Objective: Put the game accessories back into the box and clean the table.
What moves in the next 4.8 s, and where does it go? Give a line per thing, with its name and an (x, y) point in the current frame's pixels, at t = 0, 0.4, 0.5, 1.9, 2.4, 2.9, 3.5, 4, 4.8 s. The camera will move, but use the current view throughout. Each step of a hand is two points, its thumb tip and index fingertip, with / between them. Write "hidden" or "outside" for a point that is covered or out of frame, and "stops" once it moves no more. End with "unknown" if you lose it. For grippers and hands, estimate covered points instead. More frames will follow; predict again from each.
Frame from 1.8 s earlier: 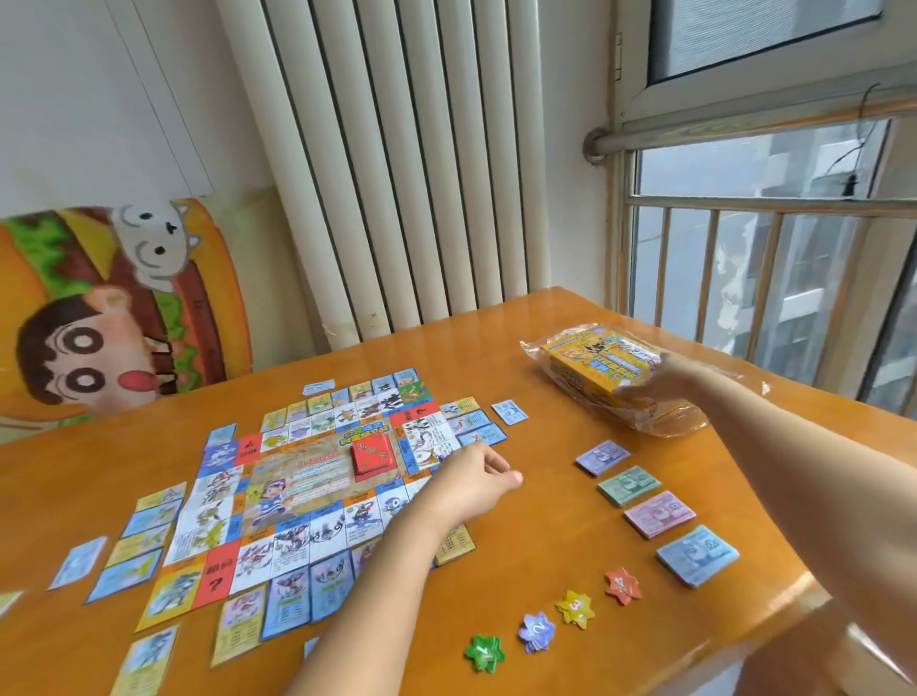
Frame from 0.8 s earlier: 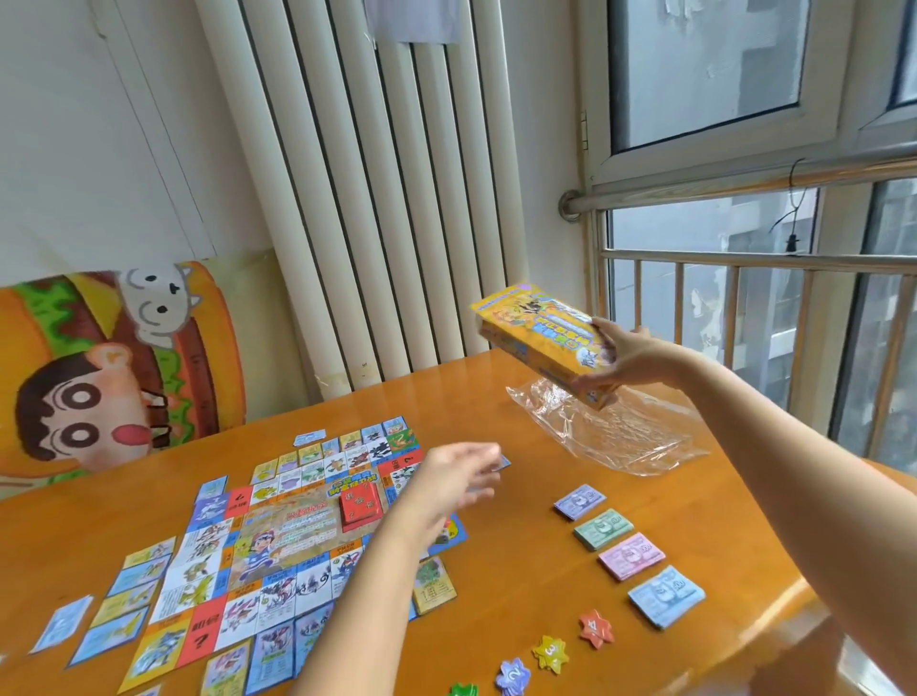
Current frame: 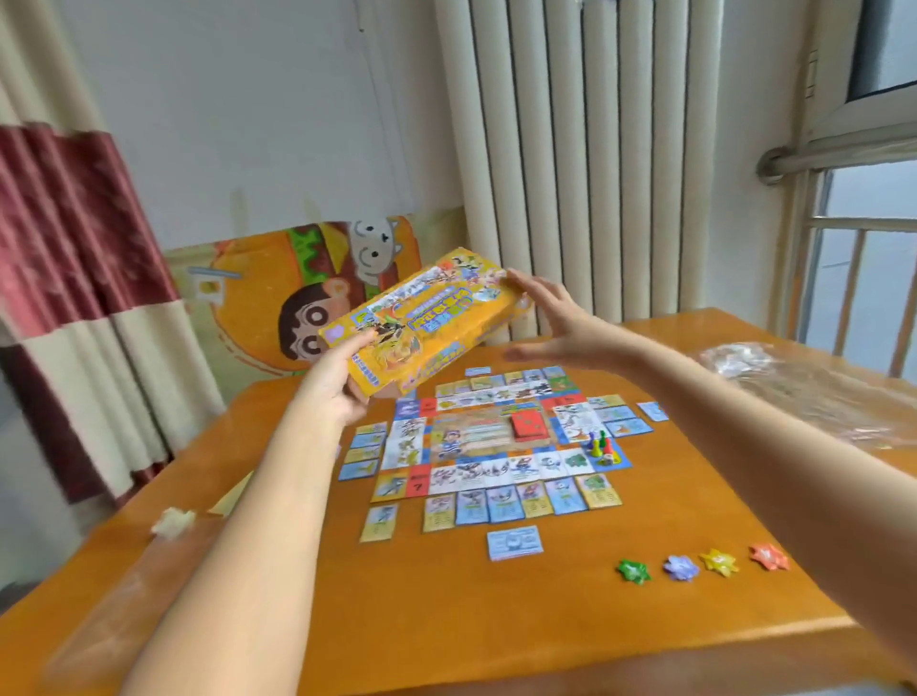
yellow board game box: (424, 321) (301, 354) (281, 366) (109, 447) (122, 464) (81, 477) (64, 468) (60, 497) (99, 490)
pale yellow instruction booklet: (232, 497) (232, 497) (232, 497) (248, 495) (243, 489) (236, 454) (193, 503) (131, 573) (140, 548)
left hand: (383, 337)/(383, 337) (275, 376)/(273, 370) (252, 385)/(250, 384) (55, 478)/(68, 484) (72, 496)/(82, 487) (28, 518)/(49, 519) (15, 510)/(28, 497) (4, 544)/(10, 528) (56, 532)/(59, 516)
right hand: (500, 357)/(507, 272) (324, 368)/(336, 384) (309, 370)/(322, 388) (226, 505)/(266, 466) (233, 502)/(265, 473) (246, 452)/(261, 432) (175, 473)/(150, 498) (153, 545)/(97, 586) (170, 567)/(162, 565)

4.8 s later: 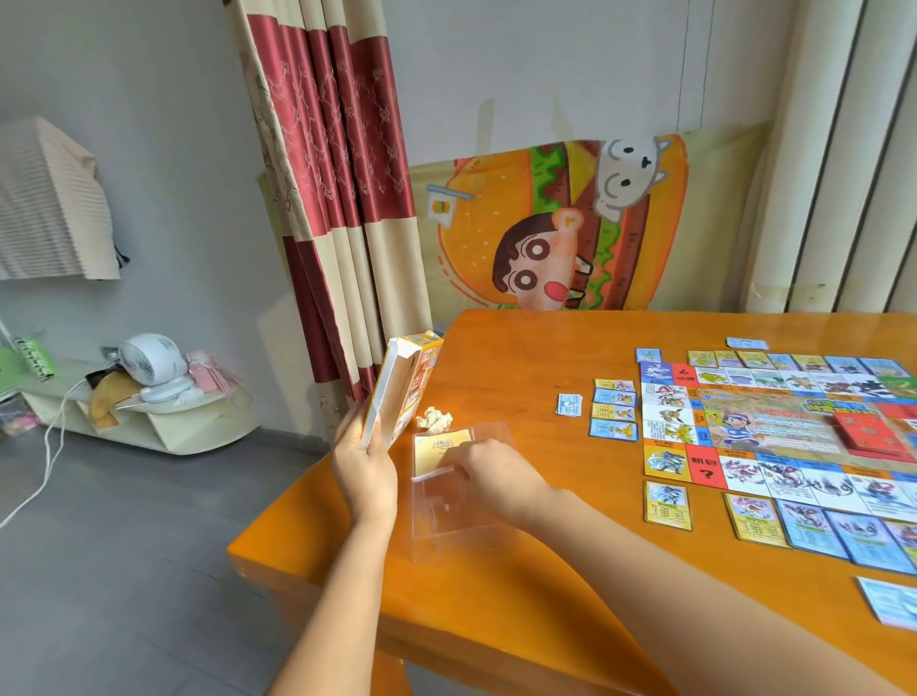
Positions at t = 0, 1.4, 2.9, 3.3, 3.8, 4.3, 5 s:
yellow board game box: (404, 387) (424, 317) (448, 343) (408, 376) (434, 404) (447, 374) (481, 353)
pale yellow instruction booklet: (440, 453) (480, 489) (480, 489) (480, 489) (479, 482) (513, 441) (545, 437)
clear plastic tray: (461, 502) (461, 502) (461, 502) (461, 502) (473, 491) (499, 474) (543, 457)
left hand: (374, 417)/(371, 402) (348, 329)/(355, 324) (389, 344)/(388, 339) (389, 394)/(387, 390) (418, 438)/(417, 433) (427, 417)/(425, 410) (452, 406)/(451, 393)
right hand: (458, 478)/(446, 472) (489, 257)/(480, 299) (527, 267)/(481, 287) (467, 460)/(523, 417) (469, 466)/(527, 455) (503, 436)/(524, 448) (530, 419)/(554, 426)

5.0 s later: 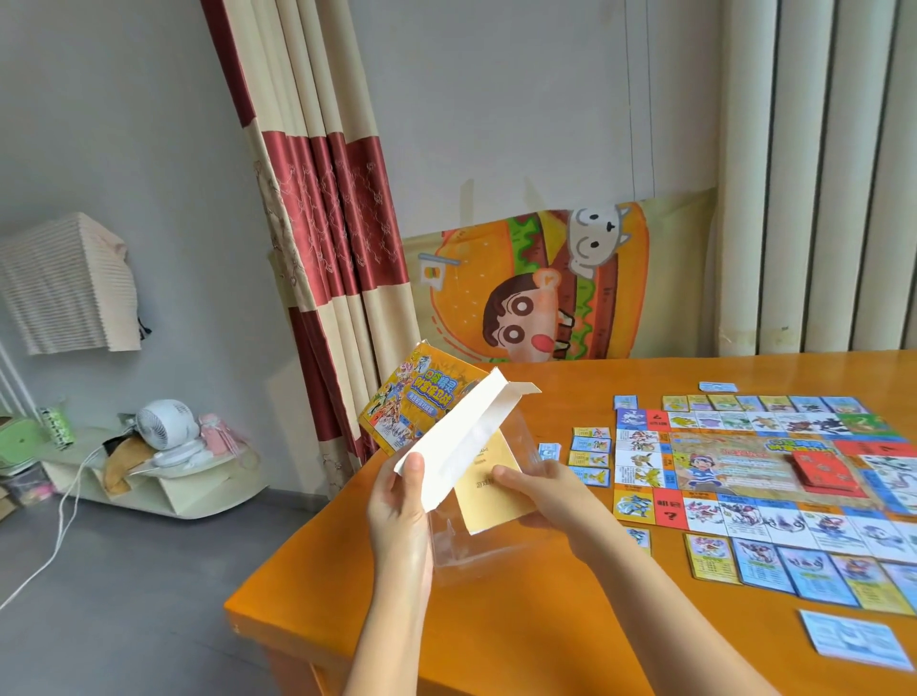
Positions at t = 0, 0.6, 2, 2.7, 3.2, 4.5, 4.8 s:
yellow board game box: (441, 412) (355, 397) (465, 387) (472, 388) (484, 424) (496, 393) (476, 399)
pale yellow instruction booklet: (491, 485) (531, 510) (568, 494) (554, 494) (559, 501) (553, 502) (534, 473)
clear plastic tray: (487, 502) (529, 530) (573, 514) (559, 530) (567, 532) (567, 532) (547, 511)
left hand: (415, 460)/(418, 449) (359, 419)/(354, 418) (473, 446)/(463, 427) (469, 445)/(461, 434) (484, 449)/(469, 439) (489, 442)/(471, 417) (473, 438)/(451, 418)
right hand: (491, 469)/(516, 474) (531, 503)/(536, 484) (549, 465)/(554, 409) (541, 479)/(549, 447) (540, 462)/(574, 446) (529, 568)/(497, 448) (570, 566)/(511, 477)

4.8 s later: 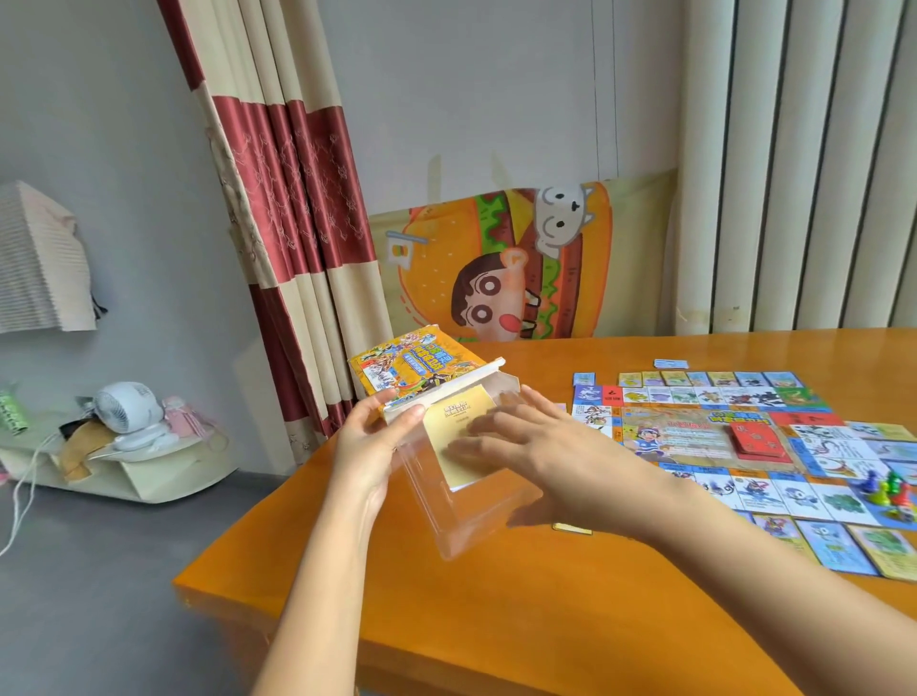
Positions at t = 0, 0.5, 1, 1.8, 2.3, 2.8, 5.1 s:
yellow board game box: (424, 372) (441, 359) (395, 362) (480, 377) (469, 391) (474, 392) (458, 395)
pale yellow instruction booklet: (463, 438) (468, 426) (456, 388) hidden hidden hidden hidden
clear plastic tray: (473, 474) (477, 463) (473, 402) (540, 432) (545, 370) (517, 377) (465, 386)
left hand: (420, 410)/(399, 391) (430, 410)/(428, 398) (411, 395)/(411, 386) (427, 387)/(409, 369) (401, 412)/(404, 420) (426, 447)/(441, 443) (425, 439)/(431, 422)
right hand: (505, 529)/(452, 446) (501, 491)/(451, 413) (503, 397)/(542, 361) (536, 416)/(541, 412) (529, 394)/(540, 350) (497, 404)/(497, 361) (499, 328)/(496, 336)

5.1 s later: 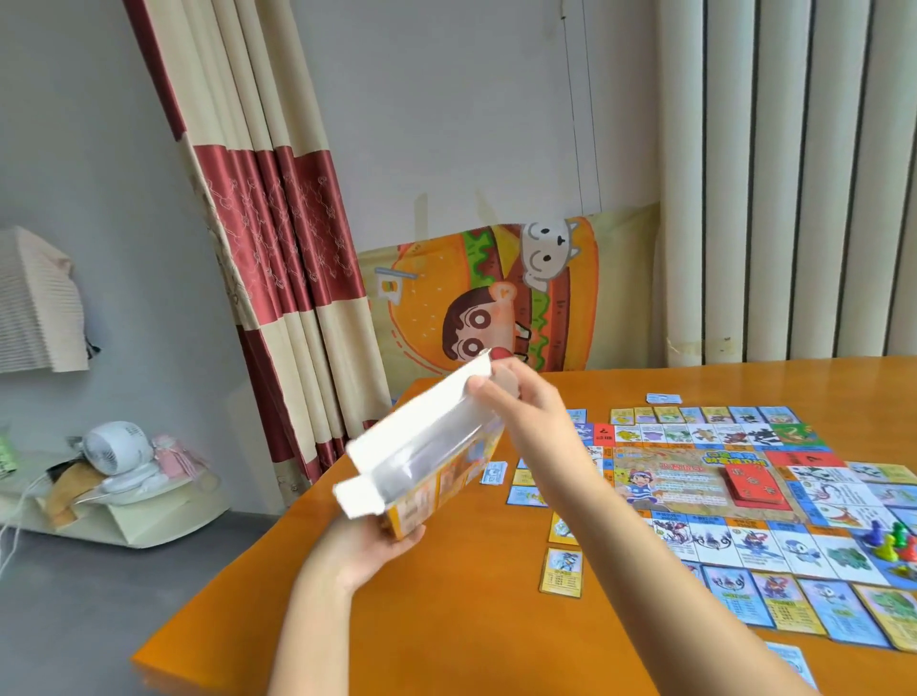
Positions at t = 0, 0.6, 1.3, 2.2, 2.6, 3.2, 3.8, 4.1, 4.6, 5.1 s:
yellow board game box: (430, 452) (408, 522) (404, 532) (397, 540) (404, 542) (412, 544) (419, 554) (409, 558) (400, 453) (372, 457)
left hand: (400, 496)/(407, 476) (337, 462)/(378, 458) (357, 464)/(359, 437) (371, 454)/(369, 454) (367, 467)/(380, 457) (378, 453)/(400, 440) (412, 473)/(421, 444) (407, 481)/(401, 436) (353, 504)/(358, 462) (290, 511)/(332, 449)
right hand: (467, 385)/(465, 392) (446, 427)/(437, 438) (434, 422)/(448, 424) (423, 448)/(424, 429) (438, 451)/(431, 444) (467, 445)/(438, 439) (440, 493)/(423, 464) (448, 474)/(434, 455) (486, 386)/(469, 379) (439, 465)/(443, 475)

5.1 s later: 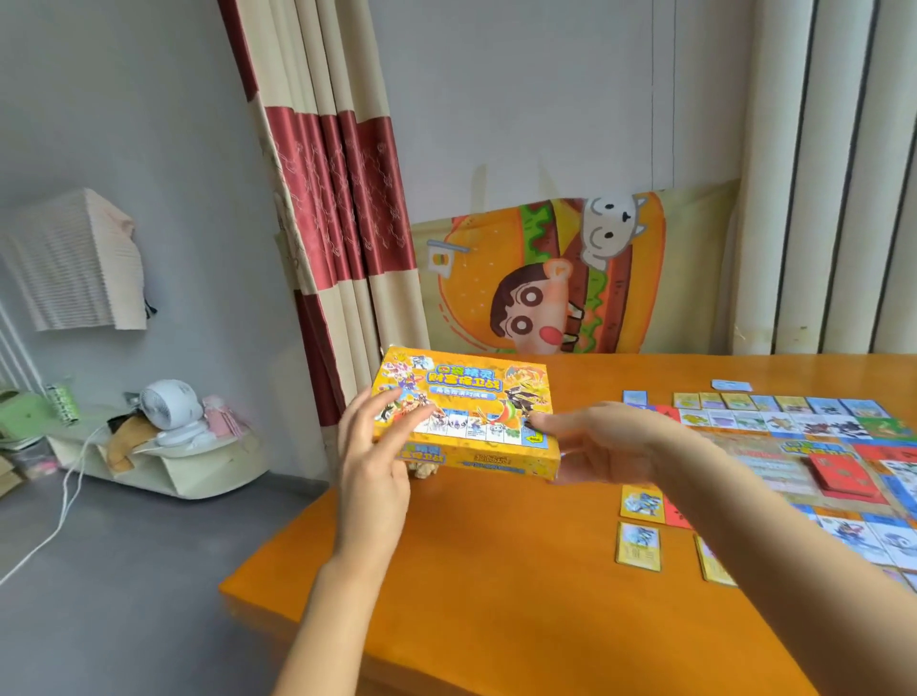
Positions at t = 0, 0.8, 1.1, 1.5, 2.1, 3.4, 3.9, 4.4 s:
yellow board game box: (467, 412) (463, 354) (487, 387) (502, 382) (493, 363) stops
crumpled beige tissue: (421, 468) (421, 468) (421, 468) (421, 468) (421, 468) (523, 445) (868, 471) outside
left hand: (380, 460)/(424, 402) (418, 362)/(421, 366) (429, 386)/(432, 388) (433, 452)/(445, 441) (431, 430)/(435, 434) (547, 435)/(557, 442) outside/(910, 481) outside
right hand: (529, 426)/(526, 439) (482, 387)/(471, 338) (525, 379)/(506, 363) (522, 393)/(509, 373) (511, 375)/(501, 358) (595, 395)/(604, 409) outside outside

